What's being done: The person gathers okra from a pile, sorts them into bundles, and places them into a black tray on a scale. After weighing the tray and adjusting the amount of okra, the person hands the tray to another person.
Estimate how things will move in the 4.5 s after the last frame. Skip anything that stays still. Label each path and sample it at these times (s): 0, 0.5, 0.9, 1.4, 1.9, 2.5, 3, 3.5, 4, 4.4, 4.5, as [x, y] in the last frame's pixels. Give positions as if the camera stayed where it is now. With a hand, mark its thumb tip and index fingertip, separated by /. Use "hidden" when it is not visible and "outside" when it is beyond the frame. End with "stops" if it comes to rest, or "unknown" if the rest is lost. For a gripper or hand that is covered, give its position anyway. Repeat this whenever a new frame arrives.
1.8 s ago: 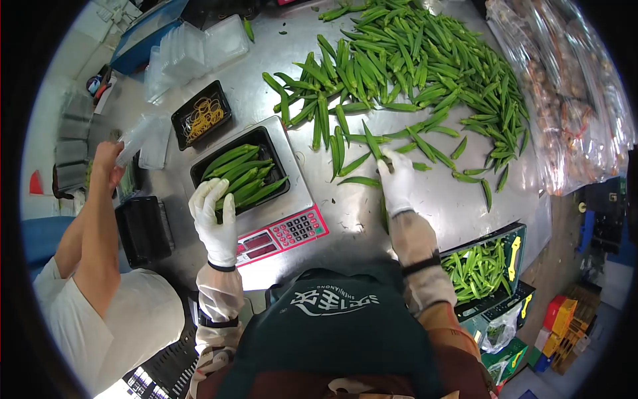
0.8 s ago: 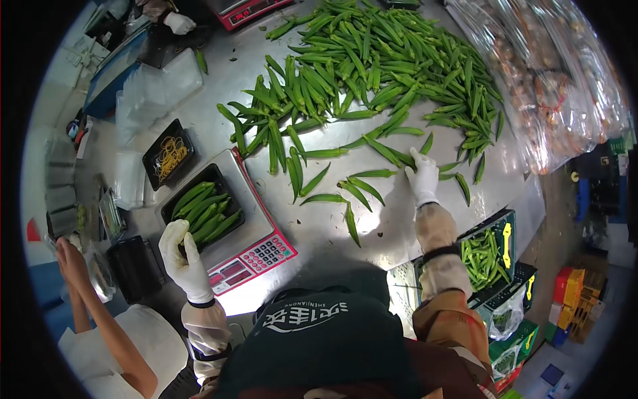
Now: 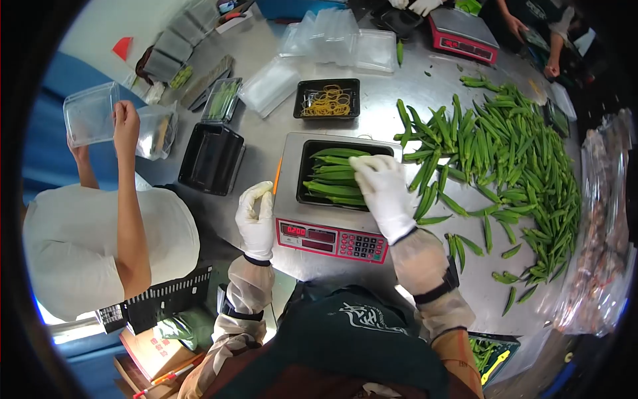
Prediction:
black plastic tray: [344, 176] [344, 176] [347, 173] [205, 105] [186, 146] hidden hidden [181, 153] [181, 153] hidden hidden
okra tray with clear lid: [221, 100] [221, 100] [221, 100] [221, 100] [221, 100] [226, 103] [284, 34] [440, 69] stops
black plastic tray: hidden hidden hidden hidden hidden hidden hidden hidden [209, 154] [217, 164] [220, 169]
left hand: [269, 197]/[268, 187] [242, 162]/[240, 149] [307, 186]/[309, 173] [188, 136]/[187, 131] [176, 147]/[168, 152] [212, 106]/[209, 111] [260, 37]/[268, 38] [320, 58]/[316, 48] [213, 158]/[214, 161] [214, 171]/[213, 170] [216, 176]/[214, 176]
right hand: [359, 172]/[355, 161] [426, 225]/[425, 215] [386, 196]/[390, 183] [375, 202]/[378, 184] [408, 202]/[412, 192] [408, 201]/[412, 194] [404, 207]/[408, 198] [433, 231]/[437, 219] [420, 238]/[423, 223] [432, 277]/[436, 264] [435, 281]/[439, 270]

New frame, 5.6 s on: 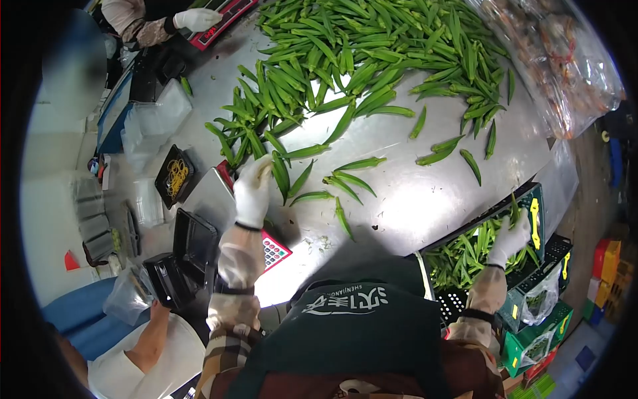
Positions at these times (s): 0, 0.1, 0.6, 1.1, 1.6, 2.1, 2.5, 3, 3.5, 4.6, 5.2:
bunch of okra: hidden hidden [285, 150] [346, 145] [358, 108] [368, 77] [329, 109] [358, 105] [305, 95] [360, 203] [303, 243]
left hand: [276, 167]/[270, 164] [298, 161]/[290, 147] [301, 155]/[294, 139] [352, 146]/[351, 140] [355, 127]/[346, 117] [373, 82]/[361, 74] [339, 107]/[342, 95] [367, 116]/[347, 104] [316, 96]/[312, 88] [278, 181]/[326, 168] [237, 239]/[276, 237]
right hand: [513, 220]/[525, 208] [507, 211]/[517, 200] [469, 161]/[472, 151] [440, 130]/[443, 121] [406, 121]/[398, 101] [385, 62]/[384, 52] [433, 77]/[436, 70] [393, 114]/[387, 109] [427, 96]/[423, 83] [392, 172]/[372, 171] [325, 217]/[311, 216]

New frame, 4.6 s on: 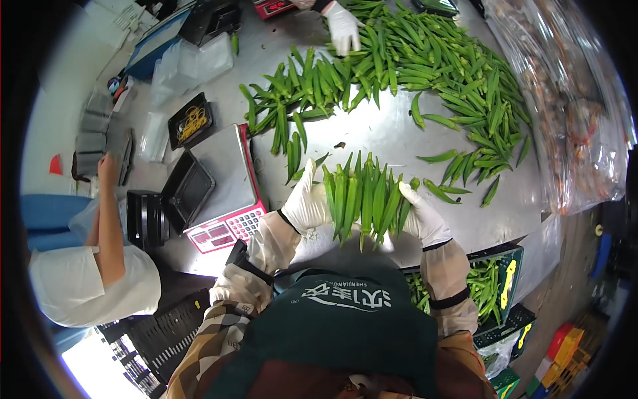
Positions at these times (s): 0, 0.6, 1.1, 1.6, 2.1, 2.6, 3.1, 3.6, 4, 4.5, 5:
black plastic tray: [187, 190] [187, 190] [187, 190] [187, 190] [187, 190] [182, 197] [181, 194] [181, 194] [187, 193] [194, 191] [199, 183]
bunch of okra: [365, 199] [299, 219] [206, 204] [178, 200] [172, 201] [172, 204] [183, 197] [183, 197] [188, 195] [193, 194] [193, 191]
left hand: [305, 150]/[351, 154] [238, 194]/[279, 202] [154, 188]/[180, 186] [165, 171]/[184, 174] [116, 211]/[122, 203] [156, 202]/[149, 196] [152, 200]/[146, 191] [150, 220]/[147, 212] [176, 218]/[167, 207] [164, 224]/[154, 214] [178, 210]/[179, 201]
right hand: [402, 183]/[383, 178] [330, 201]/[317, 196] [222, 185]/[214, 186] [169, 182]/[177, 183] [238, 168]/[241, 159] [188, 210]/[160, 177] [187, 180]/[175, 154] [207, 180]/[202, 155] [214, 190]/[196, 171] [200, 199]/[186, 176] [194, 198]/[174, 178]

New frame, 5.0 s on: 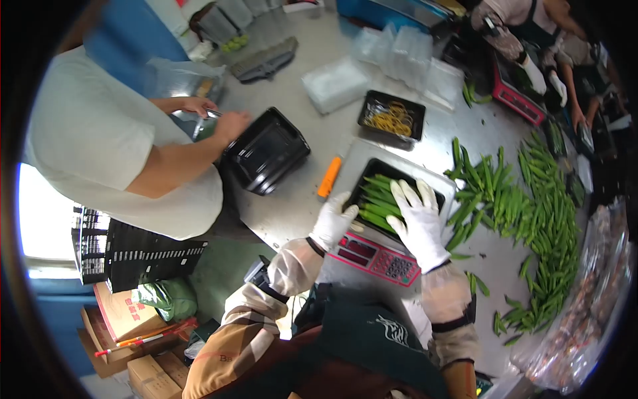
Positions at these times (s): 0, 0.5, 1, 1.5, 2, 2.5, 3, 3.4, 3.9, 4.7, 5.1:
black plastic tray: [397, 202] [329, 90] [271, 90] stops
black plastic tray: [267, 150] [267, 150] [267, 150] [267, 151] [288, 158] [385, 196] stops
bunch of okra: [382, 201] [329, 91] [272, 90] stops
bunch of okra: hidden hidden hidden hidden [478, 294] [482, 295] [486, 308] [480, 302] [491, 325] [528, 352] [518, 345]
left hand: [359, 208]/[359, 196] [297, 109]/[299, 100] [254, 95]/[253, 90] [268, 165]/[268, 163] [278, 147]/[273, 144] [452, 270]/[462, 267] [470, 271]/[475, 267] [461, 268]/[463, 258] [469, 303]/[469, 296] [529, 289]/[530, 286] [515, 300]/[524, 296]
right hand: [393, 218]/[397, 184] [466, 227]/[478, 207] [468, 235]/[479, 222] [464, 248]/[473, 232] [456, 311]/[464, 302] [472, 303]/[480, 297] [474, 310]/[481, 305] [471, 306]/[478, 300] [481, 326]/[487, 325] [519, 349]/[524, 348] [508, 343]/[517, 343]

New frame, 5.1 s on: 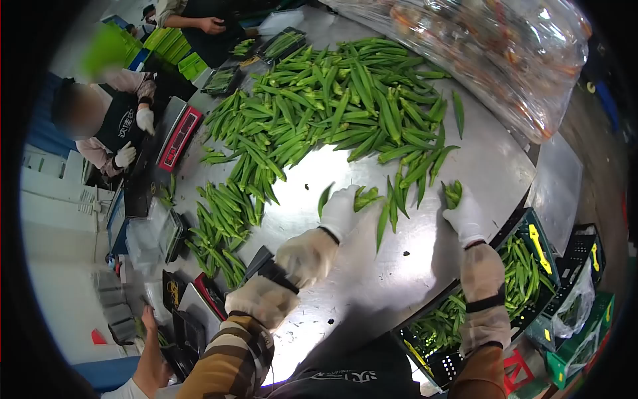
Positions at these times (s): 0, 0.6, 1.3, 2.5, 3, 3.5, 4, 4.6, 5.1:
bunch of okra: [452, 194] [448, 157] [305, 311] [222, 363] [392, 376] [348, 384] [435, 369] [385, 222] [348, 306]
left hand: [360, 201]/[359, 183] [330, 226]/[322, 215] [268, 301]/[288, 292] [224, 364]/[223, 352] outside/[363, 382] outside/[361, 386] [436, 391]/[436, 358] [380, 234]/[367, 220] [327, 311]/[338, 297]
right hand: [445, 206]/[457, 184] [437, 165]/[451, 151] [329, 302]/[323, 279] [232, 364]/[226, 343] [474, 378]/[498, 358] [365, 393]/[384, 381] [511, 393]/[525, 374] [422, 182]/[440, 169] [362, 306]/[360, 284]

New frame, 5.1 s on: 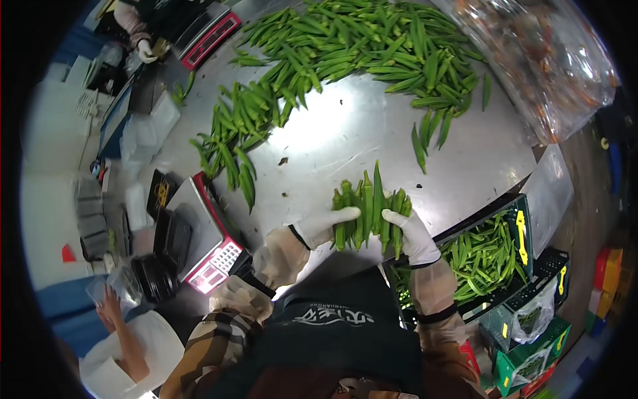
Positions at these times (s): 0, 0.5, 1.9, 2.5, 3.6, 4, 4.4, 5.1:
black plastic tray: [172, 240] [172, 240] [172, 240] [172, 241] [182, 231] stops
bunch of okra: [370, 212] [276, 251] [157, 253] [166, 241] [183, 228] [181, 228] [180, 237] [180, 237]
small bunch of okra: hidden hidden hidden hidden [253, 99] [244, 143] [170, 198] [158, 237]
left hand: [354, 209]/[364, 200] [220, 236]/[256, 230] [131, 281]/[130, 272] [169, 252]/[153, 232] [180, 239]/[165, 217] [176, 239]/[159, 220] [140, 261]/[130, 254] [139, 278]/[135, 272]
right hand: [384, 214]/[381, 196] [301, 237]/[292, 220] [236, 204]/[237, 197] [176, 222]/[169, 218] [255, 119]/[260, 99] [236, 138]/[233, 135] [165, 212]/[163, 193] [178, 178]/[178, 170]

